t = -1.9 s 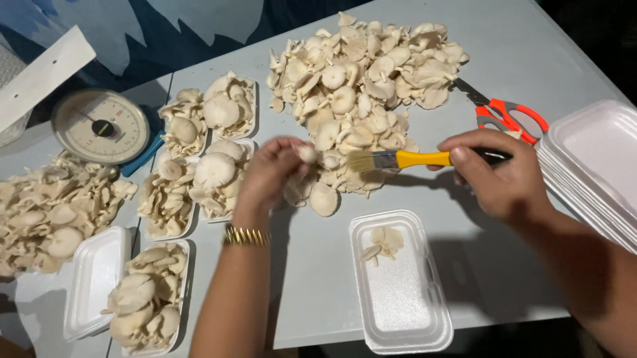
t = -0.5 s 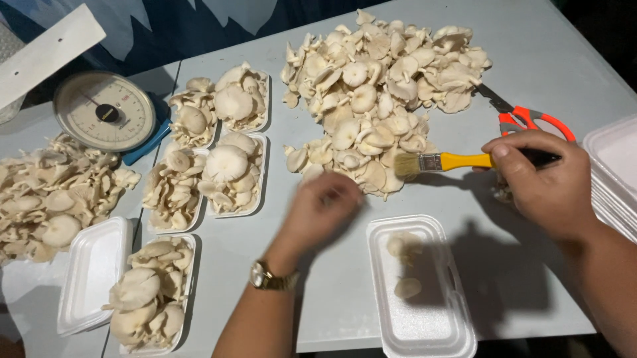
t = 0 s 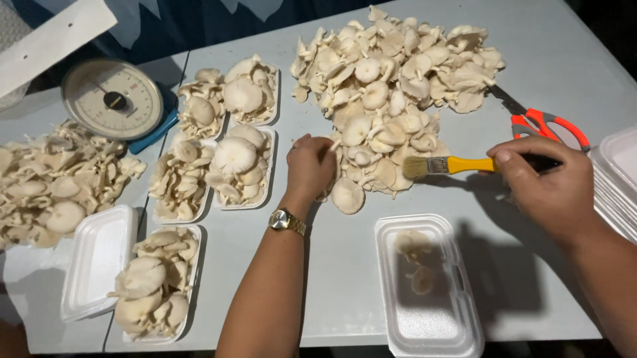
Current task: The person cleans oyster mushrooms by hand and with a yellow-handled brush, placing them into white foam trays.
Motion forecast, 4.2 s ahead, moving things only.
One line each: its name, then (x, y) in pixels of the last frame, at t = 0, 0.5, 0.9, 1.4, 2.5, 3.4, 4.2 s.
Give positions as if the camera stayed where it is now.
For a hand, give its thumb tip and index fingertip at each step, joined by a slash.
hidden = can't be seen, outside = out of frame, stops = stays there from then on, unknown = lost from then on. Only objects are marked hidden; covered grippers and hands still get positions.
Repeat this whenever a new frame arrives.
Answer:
yellow-handled brush: (475, 165) (472, 166) (470, 165) (471, 166) (443, 176) (481, 148) (465, 160)
tiny oyster mushroom: hidden hidden hidden hidden (361, 183) (399, 198) (412, 235)
left hand: (329, 152)/(334, 148) (328, 177)/(333, 168) (315, 170)/(321, 159) (327, 161)/(327, 162) (354, 168)/(356, 170) (397, 210)/(398, 210) (320, 188)/(326, 190)
right hand: (502, 152)/(496, 152) (498, 154)/(494, 157) (497, 154)/(492, 157) (500, 156)/(494, 158) (478, 163)/(464, 166) (513, 136)/(502, 137) (492, 152)/(485, 152)

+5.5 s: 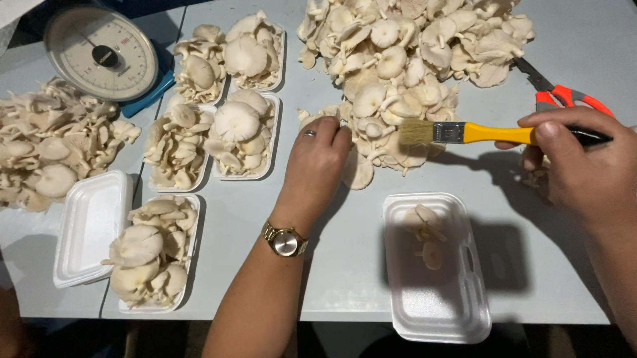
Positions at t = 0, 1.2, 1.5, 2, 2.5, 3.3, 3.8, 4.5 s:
yellow-handled brush: (496, 134) (481, 144) (505, 132) (477, 149) (499, 153) (502, 148) (510, 142) (499, 151)
thin-stemmed oyster mushroom: hidden (392, 149) (386, 140) (393, 149) (415, 157) (403, 153) (401, 155) (396, 152)
left hand: (332, 143)/(342, 141) (375, 149)/(384, 145) (374, 146)/(373, 140) (372, 149)/(372, 149) (401, 169)/(396, 159) (391, 167)/(388, 153) (387, 162)/(383, 150) (380, 156)/(375, 147)
right hand: (542, 119)/(525, 124) (522, 126)/(504, 136) (557, 117)/(533, 124) (534, 136)/(506, 137) (515, 139)/(508, 142) (521, 144)/(503, 142) (520, 133)/(511, 135) (507, 147)/(498, 143)

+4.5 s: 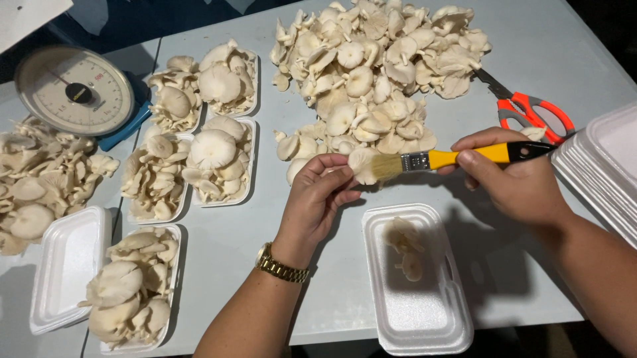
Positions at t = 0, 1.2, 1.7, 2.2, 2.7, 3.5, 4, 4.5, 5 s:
yellow-handled brush: (456, 158) (457, 162) (464, 153) (466, 152) (462, 157) (467, 155) stops
thin-stemmed oyster mushroom: (363, 165) (367, 168) (369, 174) (366, 173) (367, 171) (371, 181) (377, 207) (383, 237) (383, 237)
left hand: (348, 171)/(344, 162) (356, 178)/(353, 165) (355, 177)/(354, 166) (352, 179)/(350, 165) (355, 172)/(364, 169) (358, 177)/(369, 178) (392, 265)/(413, 260) (370, 181)/(369, 185) (384, 180)/(384, 180)
right hand: (462, 154)/(454, 150) (467, 160)/(458, 153) (470, 145)/(464, 145) (467, 148)/(462, 145) (471, 151)/(460, 148) (471, 150)/(466, 149) (472, 151)/(471, 144) (466, 153)/(463, 147) (468, 152)/(464, 149)

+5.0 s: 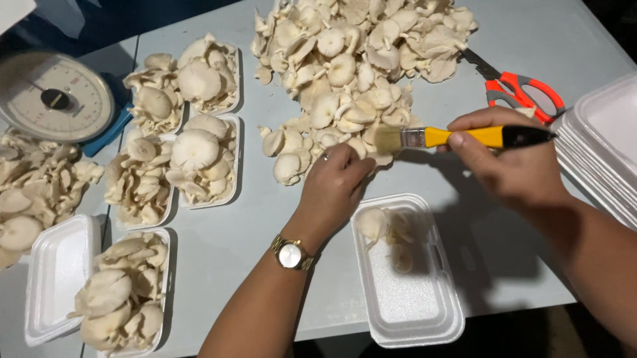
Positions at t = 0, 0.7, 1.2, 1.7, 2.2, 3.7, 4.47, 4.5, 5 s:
yellow-handled brush: (458, 137) (438, 160) (442, 162) (454, 156) (440, 161) (443, 163) (446, 169) (446, 167) (486, 134)
broad-capped oyster mushroom: hidden (352, 157) (359, 161) (358, 166) (368, 176) (370, 184) (361, 172) stops
left hand: (370, 168)/(370, 168) (343, 167)/(336, 147) (351, 172)/(352, 153) (350, 172)/(354, 153) (355, 177)/(363, 159) (372, 200)/(380, 173) (349, 172)/(367, 180) stops
right hand: (453, 134)/(450, 131) (439, 160)/(434, 155) (448, 164)/(442, 157) (454, 153)/(450, 153) (442, 161)/(437, 153) (447, 162)/(438, 155) (448, 168)/(442, 162) (448, 166)/(443, 161) (486, 127)/(479, 124)

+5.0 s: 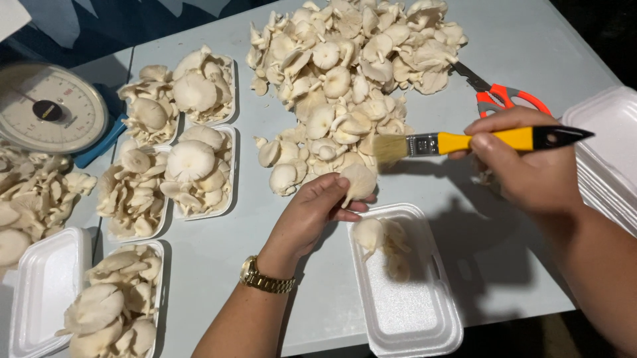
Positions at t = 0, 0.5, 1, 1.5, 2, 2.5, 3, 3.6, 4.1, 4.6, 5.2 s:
yellow-handled brush: (476, 142) (452, 161) (468, 145) (461, 152) (454, 155) (452, 155) (452, 155) (452, 157) (454, 153) (443, 161) (445, 161)
broad-capped oyster mushroom: (357, 182) (356, 183) (373, 198) (393, 214) (414, 233) stops
cream oyster mushroom: hidden hidden hidden hidden hidden hidden hidden hidden (318, 176) (354, 180) (358, 177)
left hand: (349, 180)/(366, 187) (348, 182)/(361, 193) (400, 227)/(393, 232) (427, 244)/(396, 261) (342, 159)/(341, 143) (329, 167)/(329, 156) (315, 166)/(328, 152) (320, 160)/(325, 169) (310, 166)/(301, 162) (345, 188)/(337, 174) (345, 186)/(341, 175)
right hand: (475, 135)/(469, 133) (451, 156)/(446, 155) (460, 138)/(457, 141) (454, 149)/(449, 149) (448, 153)/(444, 151) (445, 154)/(443, 154) (444, 153)/(442, 155) (444, 155)/(441, 155) (455, 150)/(448, 146) (447, 156)/(438, 153) (451, 157)/(442, 154)

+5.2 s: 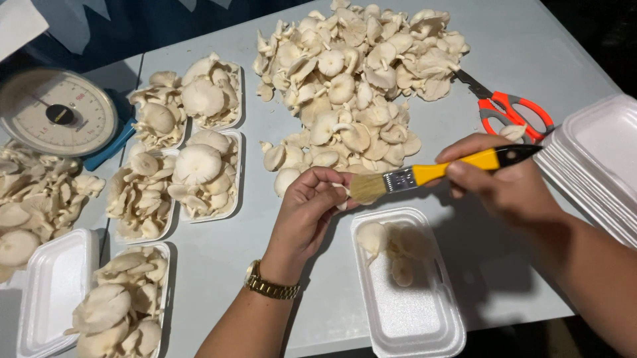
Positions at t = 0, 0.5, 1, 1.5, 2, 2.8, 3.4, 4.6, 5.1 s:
yellow-handled brush: (444, 170) (446, 176) (444, 185) (440, 195) (476, 143) (463, 159) (461, 160) (457, 149) (433, 170)
cream oyster mushroom: (358, 185) (364, 178) (349, 179) (356, 180) (364, 201) (388, 262) stops
left hand: (346, 193)/(342, 183) (341, 185)/(338, 178) (330, 177)/(329, 165) (340, 184)/(344, 166) (346, 203)/(366, 195) (350, 190)/(356, 189) (356, 181)/(349, 178) (326, 180)/(330, 163) (333, 176)/(344, 167)
right hand: (450, 166)/(441, 163) (454, 175)/(445, 170) (447, 185)/(438, 181) (446, 199)/(437, 189) (477, 133)/(474, 137) (456, 153)/(456, 154) (456, 153)/(454, 157) (462, 144)/(455, 142) (434, 169)/(427, 164)

